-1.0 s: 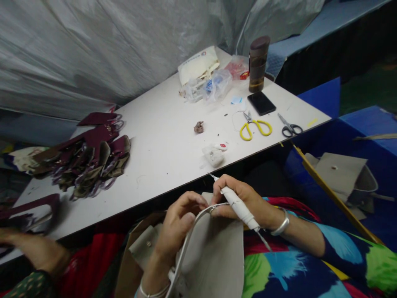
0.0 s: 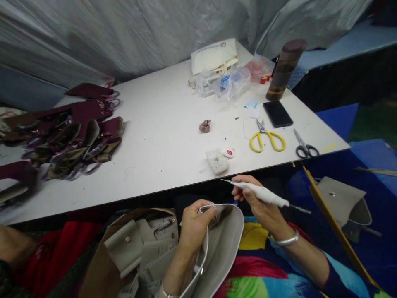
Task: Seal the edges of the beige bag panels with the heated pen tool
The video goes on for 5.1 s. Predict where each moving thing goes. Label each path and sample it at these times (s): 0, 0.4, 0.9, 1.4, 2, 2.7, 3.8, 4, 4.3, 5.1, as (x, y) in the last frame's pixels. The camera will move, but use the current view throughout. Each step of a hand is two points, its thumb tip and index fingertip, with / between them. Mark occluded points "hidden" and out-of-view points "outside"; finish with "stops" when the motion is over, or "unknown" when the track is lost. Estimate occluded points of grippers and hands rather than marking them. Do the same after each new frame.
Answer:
white heated pen tool: (264, 195) (254, 166) (245, 160) (240, 160) (244, 174) (240, 182) (240, 157) (239, 159) (238, 162) (223, 175)
beige bag with gold clasp: (214, 252) (216, 236) (216, 230) (216, 233) (215, 238) (212, 240) (202, 237) (201, 237) (201, 237) (202, 240)
left hand: (219, 208)/(217, 209) (218, 200)/(218, 203) (218, 198)/(218, 201) (219, 200)/(219, 202) (222, 201)/(223, 202) (224, 204)/(224, 207) (207, 193)/(204, 196) (207, 193)/(205, 195) stops
right hand: (241, 188)/(235, 183) (232, 162)/(235, 164) (228, 159)/(229, 161) (223, 160)/(226, 162) (225, 180)/(227, 185) (223, 185)/(228, 194) (223, 158)/(226, 161) (223, 160)/(225, 161) (221, 166)/(222, 171) (206, 183)/(210, 187)

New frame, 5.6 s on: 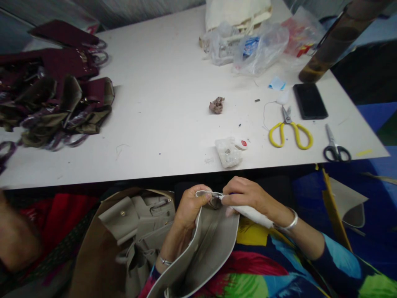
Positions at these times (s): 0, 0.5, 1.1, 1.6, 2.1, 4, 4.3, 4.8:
white heated pen tool: (251, 214) (262, 207) (237, 206) (238, 219) (244, 232) (304, 243) outside outside
beige bag with gold clasp: (203, 247) (205, 254) (207, 261) (198, 277) (202, 256) hidden hidden outside
left hand: (215, 195)/(210, 194) (219, 197)/(216, 198) (227, 204)/(220, 200) (188, 213)/(189, 202) (109, 297)/(114, 286) unknown
right hand: (227, 210)/(224, 207) (236, 199)/(226, 193) (219, 205)/(222, 198) (222, 211)/(220, 212) (229, 221)/(227, 223) (270, 222)/(269, 214) outside (237, 294)/outside

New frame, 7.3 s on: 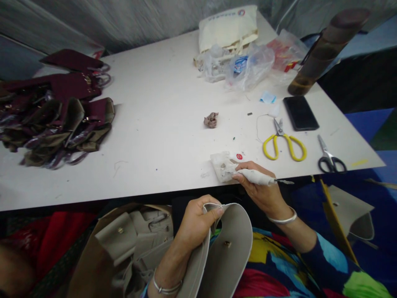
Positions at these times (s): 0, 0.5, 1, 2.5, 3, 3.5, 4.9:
white heated pen tool: (256, 176) (262, 184) (259, 192) (258, 171) (255, 184) (245, 184) (246, 252)
beige bag with gold clasp: (220, 252) (217, 258) (221, 264) (210, 255) (212, 257) (212, 259) outside
left hand: (226, 210)/(222, 212) (225, 212)/(221, 214) (228, 216)/(226, 217) (210, 201)/(206, 201) (213, 204)/(209, 204) (214, 206)/(211, 205) (222, 244)/(218, 231)
right hand: (234, 175)/(237, 174) (240, 186)/(238, 191) (235, 197)/(237, 203) (235, 170)/(237, 172) (231, 187)/(231, 192) (223, 189)/(225, 194) (214, 257)/(223, 236)

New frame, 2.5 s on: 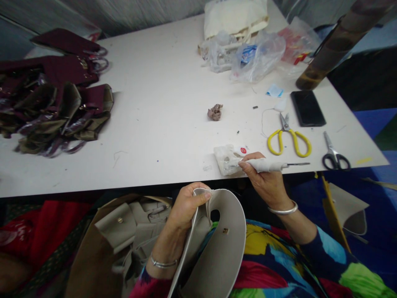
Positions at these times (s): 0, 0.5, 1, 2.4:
white heated pen tool: (264, 165) (261, 177) (251, 177) (250, 243)
beige bag with gold clasp: (212, 245) (215, 247) (215, 249) outside
left hand: (213, 193)/(208, 193) (216, 196)/(211, 197) (218, 198)/(213, 197) (225, 235)/(221, 223)
right hand: (240, 163)/(241, 165) (237, 180)/(235, 185) (228, 181)/(229, 187) (219, 247)/(227, 227)

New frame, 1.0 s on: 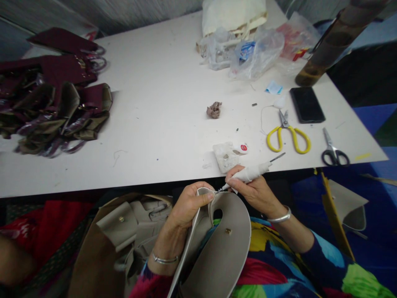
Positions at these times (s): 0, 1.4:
white heated pen tool: (249, 173) (249, 238)
beige bag with gold clasp: (215, 245) outside
left hand: (217, 195)/(212, 194) (224, 231)/(221, 219)
right hand: (226, 178)/(228, 184) (218, 242)/(226, 223)

